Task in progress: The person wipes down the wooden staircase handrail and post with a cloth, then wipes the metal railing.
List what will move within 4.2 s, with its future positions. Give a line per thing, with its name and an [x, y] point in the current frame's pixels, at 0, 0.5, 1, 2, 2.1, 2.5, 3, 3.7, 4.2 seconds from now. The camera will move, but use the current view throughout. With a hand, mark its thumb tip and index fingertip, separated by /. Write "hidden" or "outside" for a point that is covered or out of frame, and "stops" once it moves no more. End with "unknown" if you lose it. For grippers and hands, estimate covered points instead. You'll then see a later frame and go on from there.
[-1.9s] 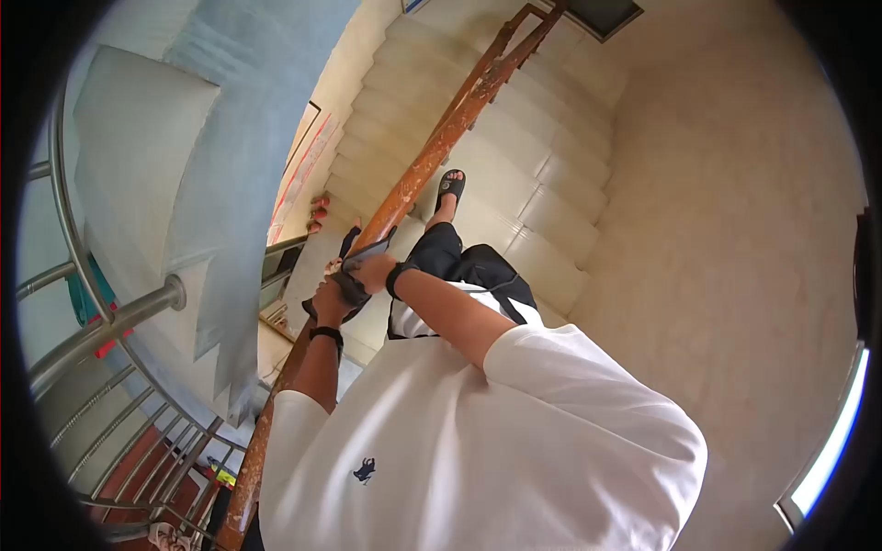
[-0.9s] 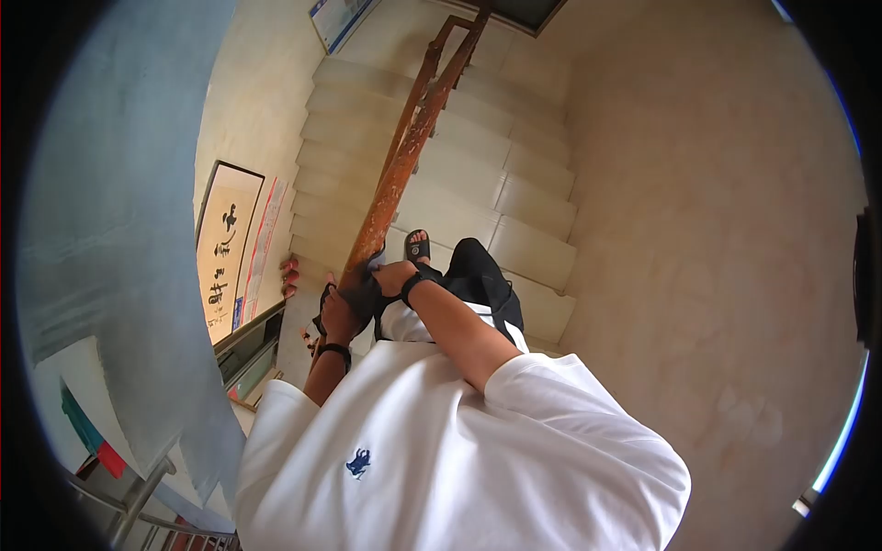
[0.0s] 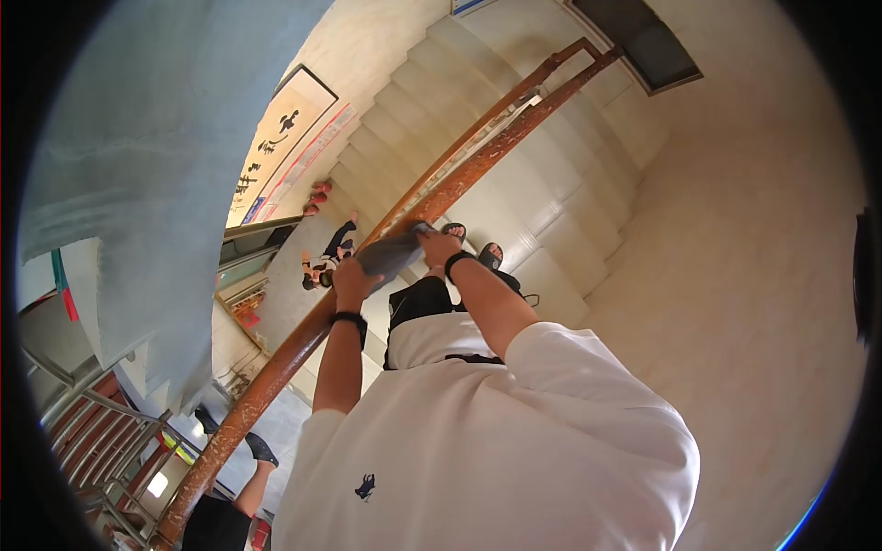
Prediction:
gray cleaning cloth: [389, 255] [359, 278] [415, 225] [449, 203] [455, 191] [489, 167] [450, 195] [487, 157] [501, 140]
left hand: [382, 275]/[356, 264] [355, 298]/[323, 297] [409, 245]/[378, 224] [433, 217]/[420, 197] [443, 202]/[435, 186] [469, 184]/[465, 159] [443, 215]/[418, 193] [484, 170]/[470, 153] [490, 159]/[484, 144]
right hand: [430, 255]/[416, 235] [377, 266]/[364, 240] [438, 237]/[440, 204] [478, 218]/[466, 187] [482, 210]/[469, 182] [524, 177]/[514, 153] [478, 198]/[460, 174] [502, 172]/[490, 151] [509, 160]/[494, 141]

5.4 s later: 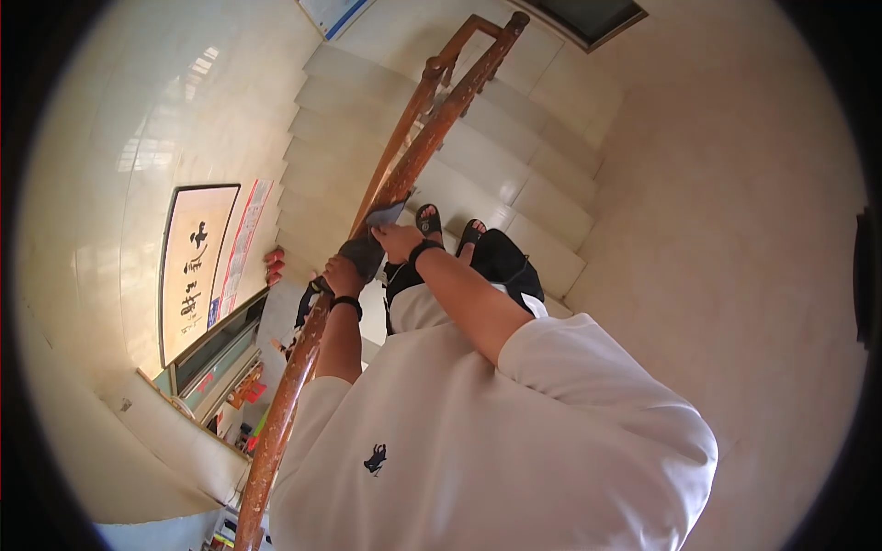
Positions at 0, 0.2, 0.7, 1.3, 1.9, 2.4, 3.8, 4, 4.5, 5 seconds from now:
gray cleaning cloth: [367, 248] [365, 246] [381, 200] [403, 185] [419, 164] [441, 117] [480, 72] [488, 62] [497, 48] [515, 22]
left hand: [355, 272]/[337, 260] [357, 271]/[337, 259] [378, 224]/[364, 215] [394, 203]/[381, 181] [404, 182]/[393, 167] [429, 136]/[421, 130] [470, 80]/[466, 74] [479, 71]/[475, 63] [495, 55]/[490, 46] [524, 31]/[512, 25]
right hand: [390, 254]/[373, 229] [387, 255]/[370, 232] [391, 233]/[366, 208] [429, 194]/[407, 176] [446, 168]/[429, 153] [447, 139]/[430, 121] [493, 78]/[477, 67] [500, 68]/[488, 57] [502, 49]/[496, 42] [522, 17]/[516, 13]

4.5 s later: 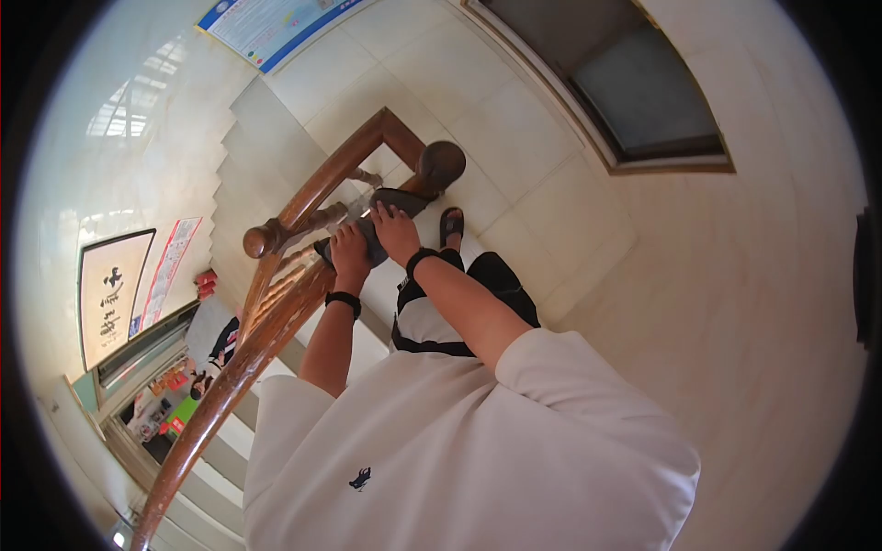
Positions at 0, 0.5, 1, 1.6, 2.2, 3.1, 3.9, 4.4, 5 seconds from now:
gray cleaning cloth: [372, 229] [417, 181] [451, 161] [446, 138] [430, 143] [402, 124] [371, 141] [348, 153] [338, 171]
left hand: [360, 247]/[352, 227] [440, 200]/[424, 173] [466, 163]/[432, 145] [445, 117]/[424, 129] [461, 134]/[433, 123] [414, 136]/[404, 142] [372, 156]/[387, 159] [348, 159]/[361, 168] [343, 145]/[357, 173]
right hand: [384, 230]/[376, 211] [432, 177]/[416, 164] [467, 149]/[453, 145] [448, 125]/[434, 131] [422, 132]/[409, 134] [402, 104]/[395, 123] [362, 140]/[356, 161] [343, 158]/[343, 178] [333, 158]/[329, 183]

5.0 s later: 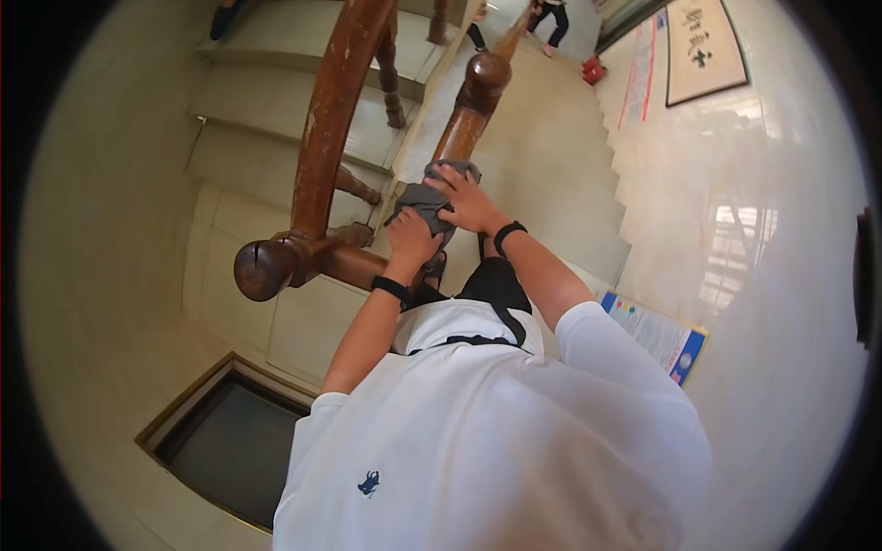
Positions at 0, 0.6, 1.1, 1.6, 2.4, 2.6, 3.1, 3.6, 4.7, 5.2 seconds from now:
gray cleaning cloth: [429, 202] [428, 221] [453, 147] [457, 146] [482, 74] [492, 73] stops
left hand: [440, 237]/[405, 210] [435, 254]/[398, 241] [453, 179]/[428, 151] [468, 180]/[449, 151] [487, 46]/[481, 57] [496, 60]/[473, 54] [507, 80]/[480, 47] [509, 81]/[457, 77] [513, 108]/[482, 68] [507, 104]/[511, 57]
right hand: [442, 216]/[429, 182] [452, 225]/[424, 205] [478, 162]/[460, 131] [489, 161]/[465, 137] [480, 49]/[476, 68] [497, 51]/[496, 65] [483, 60]/[481, 68] [477, 61]/[494, 74] [513, 88]/[494, 51] [511, 102]/[502, 91]

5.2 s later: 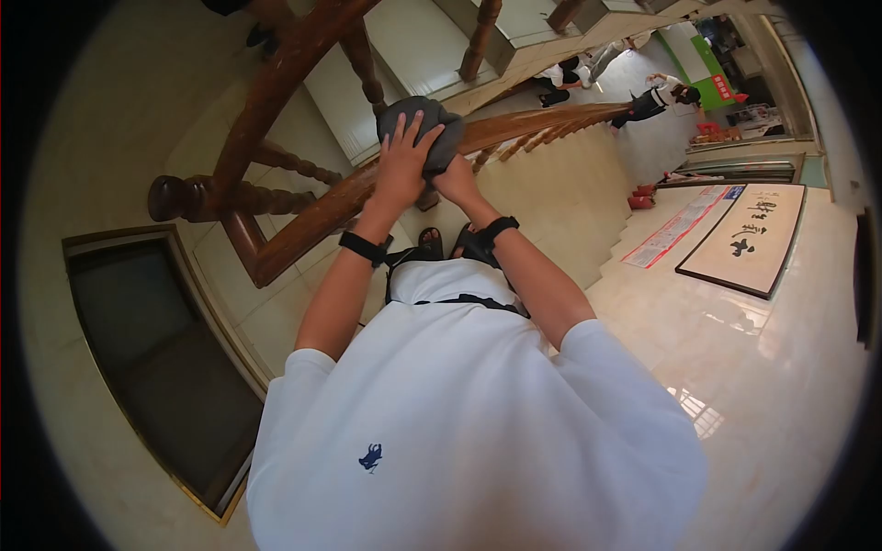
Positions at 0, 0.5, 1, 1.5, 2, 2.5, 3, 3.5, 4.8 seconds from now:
gray cleaning cloth: [423, 134] [425, 130] [422, 131] [420, 135] [423, 136] [419, 141] [421, 138] [417, 130] [410, 112]
left hand: [415, 172]/[442, 126] [425, 162]/[403, 99] [425, 157]/[394, 113] [418, 160]/[399, 120] [423, 163]/[400, 117] [432, 153]/[406, 111] [407, 164]/[390, 121] [420, 160]/[405, 110] [423, 154]/[409, 103]
right hand: [429, 172]/[431, 156] [430, 173]/[434, 156] [436, 172]/[437, 148] [437, 179]/[440, 160] [434, 171]/[438, 155] [423, 183]/[438, 177] [433, 174]/[444, 158] [418, 161]/[438, 113] [419, 153]/[422, 113]

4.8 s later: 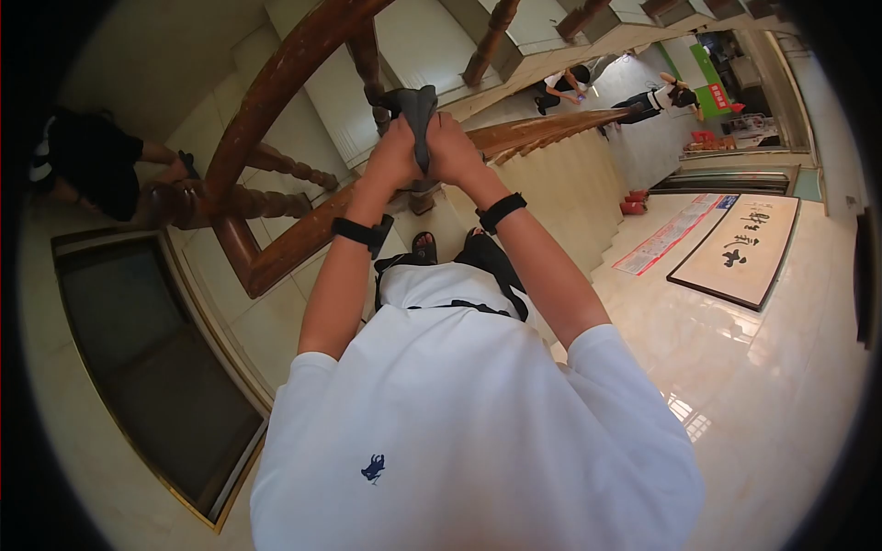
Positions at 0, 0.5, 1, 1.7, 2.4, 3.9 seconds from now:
gray cleaning cloth: [418, 121] [420, 145] [426, 149] [422, 149] [414, 151] [252, 282]
left hand: [429, 167]/[418, 112] [417, 189]/[388, 133] [429, 178]/[430, 109] [429, 173]/[424, 118] [399, 211]/[383, 180] [239, 308]/[230, 292]
right hand: [425, 165]/[430, 122] [448, 166]/[454, 134] [430, 174]/[433, 120] [425, 122]/[433, 117] [396, 172]/[394, 143] [245, 280]/[255, 241]

